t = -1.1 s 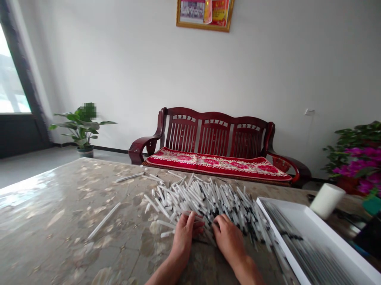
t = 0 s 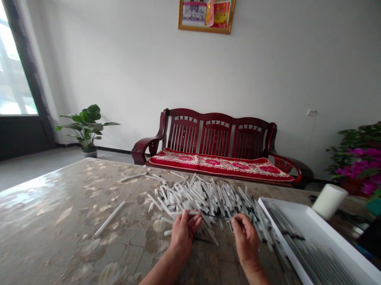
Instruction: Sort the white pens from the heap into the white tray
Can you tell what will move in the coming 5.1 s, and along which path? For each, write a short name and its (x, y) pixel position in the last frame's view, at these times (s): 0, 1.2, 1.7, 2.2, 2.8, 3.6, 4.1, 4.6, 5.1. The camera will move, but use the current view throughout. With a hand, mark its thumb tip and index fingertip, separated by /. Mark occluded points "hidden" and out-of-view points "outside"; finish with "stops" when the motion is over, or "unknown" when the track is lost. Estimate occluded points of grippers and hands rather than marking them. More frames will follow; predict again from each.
white translucent pen: (188, 214) (207, 227) (196, 214) (199, 215) (196, 214) (201, 216) stops
left hand: (187, 210)/(188, 212) (212, 220)/(210, 227) (199, 212)/(198, 212) (201, 213)/(199, 213) (201, 213)/(200, 214) (205, 216)/(202, 215) (205, 216)/(202, 215) (210, 217)/(205, 217) (211, 220)/(206, 219)
right hand: (233, 218)/(232, 222) (210, 237)/(220, 235) (220, 225)/(219, 227) (215, 231)/(208, 231) (247, 224)/(240, 222) (230, 214)/(227, 213) (218, 219)/(218, 218) (217, 220)/(216, 221) (220, 221)/(218, 227)

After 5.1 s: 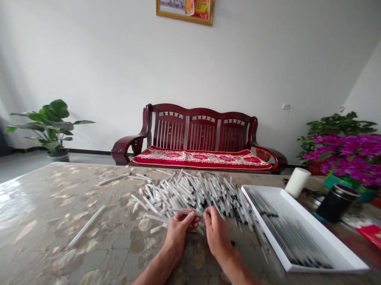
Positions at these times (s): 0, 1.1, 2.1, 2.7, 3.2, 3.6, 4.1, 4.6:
white translucent pen: (188, 212) (188, 212) (189, 213) (189, 213) (189, 213) (190, 212) (197, 216) (202, 226)
left hand: (197, 212)/(193, 212) (197, 211)/(194, 213) (199, 212)/(196, 215) (197, 211)/(195, 215) (197, 211)/(195, 215) (199, 213)/(195, 216) (201, 213)/(202, 217) (207, 220)/(206, 231)
right hand: (206, 212)/(204, 218) (205, 212)/(204, 219) (205, 212)/(205, 225) (204, 214)/(204, 225) (204, 212)/(205, 225) (206, 211)/(207, 226) (213, 207)/(211, 217) (218, 203)/(212, 204)

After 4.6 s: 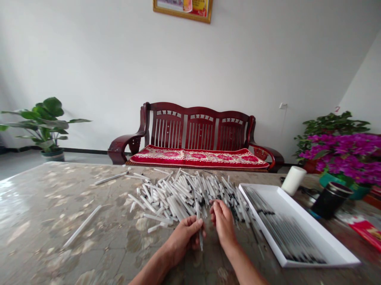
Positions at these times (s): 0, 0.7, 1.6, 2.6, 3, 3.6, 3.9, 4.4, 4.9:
white translucent pen: (199, 225) (185, 209) (185, 210) (178, 211) (176, 210) (181, 209) (184, 209) (189, 210) (191, 212)
left hand: (205, 219)/(204, 229) (192, 208)/(192, 208) (191, 206)/(190, 209) (182, 203)/(180, 210) (179, 203)/(178, 210) (186, 203)/(184, 208) (187, 204)/(184, 208) (189, 207)/(187, 210) (191, 208)/(189, 211)
right hand: (215, 202)/(210, 203) (241, 213)/(235, 210) (240, 212)/(237, 212) (216, 210)/(209, 205) (200, 211)/(193, 206) (203, 207)/(204, 203) (201, 208)/(204, 208) (198, 212)/(196, 210) (198, 210)/(197, 218)

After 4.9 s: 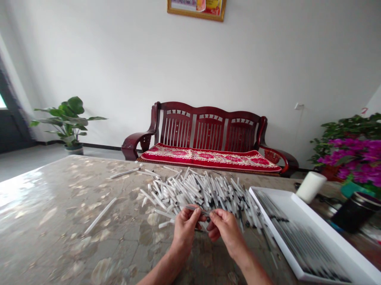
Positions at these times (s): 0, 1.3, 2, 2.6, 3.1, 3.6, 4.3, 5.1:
white translucent pen: (201, 211) (285, 201) (277, 207) hidden hidden hidden hidden hidden
white translucent pen: hidden hidden hidden hidden (203, 222) (198, 215) (183, 209) (188, 210)
thin black ink refill: hidden hidden hidden hidden hidden (231, 216) (210, 215) (209, 218)
left hand: (202, 208)/(199, 210) (217, 224)/(213, 222) (211, 223)/(210, 223) (206, 228)/(208, 235) (209, 224)/(212, 223) (198, 207)/(198, 214) (183, 206)/(184, 207) (190, 204)/(190, 209)
right hand: (208, 210)/(207, 218) (277, 184)/(278, 190) (270, 196)/(273, 202) (228, 218)/(229, 216) (230, 215)/(226, 215) (230, 216)/(229, 216) (223, 219)/(218, 220) (222, 222)/(217, 223)

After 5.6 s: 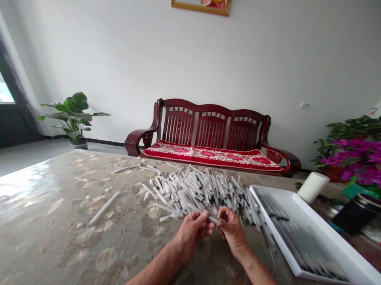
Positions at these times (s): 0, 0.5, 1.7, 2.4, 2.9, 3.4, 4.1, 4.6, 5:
white translucent pen: (205, 216) (190, 204) (196, 207) (197, 208) (198, 208) (198, 208) (198, 209) (199, 208) (200, 223)
left hand: (210, 211)/(209, 215) (195, 201)/(193, 203) (204, 206)/(199, 207) (205, 206)/(200, 208) (206, 209)/(202, 210) (205, 206)/(201, 209) (206, 207)/(202, 209) (209, 210)/(205, 211) (209, 210)/(212, 233)
right hand: (219, 218)/(220, 220) (214, 217)/(206, 212) (214, 212)/(215, 210) (215, 212)/(214, 208) (216, 211)/(210, 207) (214, 210)/(214, 223) (216, 208)/(215, 223) (217, 206)/(216, 224) (217, 209)/(219, 224)

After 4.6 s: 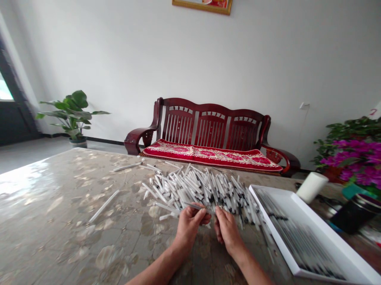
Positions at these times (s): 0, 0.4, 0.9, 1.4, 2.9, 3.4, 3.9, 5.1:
white translucent pen: (198, 207) (199, 221) (191, 203) (198, 203) (206, 207) (265, 199) (282, 200) (278, 205)
left hand: (209, 209)/(204, 210) (208, 209)/(211, 232) (196, 196)/(194, 198) (199, 201)/(195, 201) (208, 210)/(204, 207) (217, 224)/(212, 221) stops
right hand: (217, 205)/(215, 222) (217, 208)/(219, 223) (209, 221)/(204, 218) (220, 206)/(220, 206) (222, 207)/(219, 204) (274, 189)/(271, 192) (279, 186)/(278, 182) (273, 195)/(271, 196)

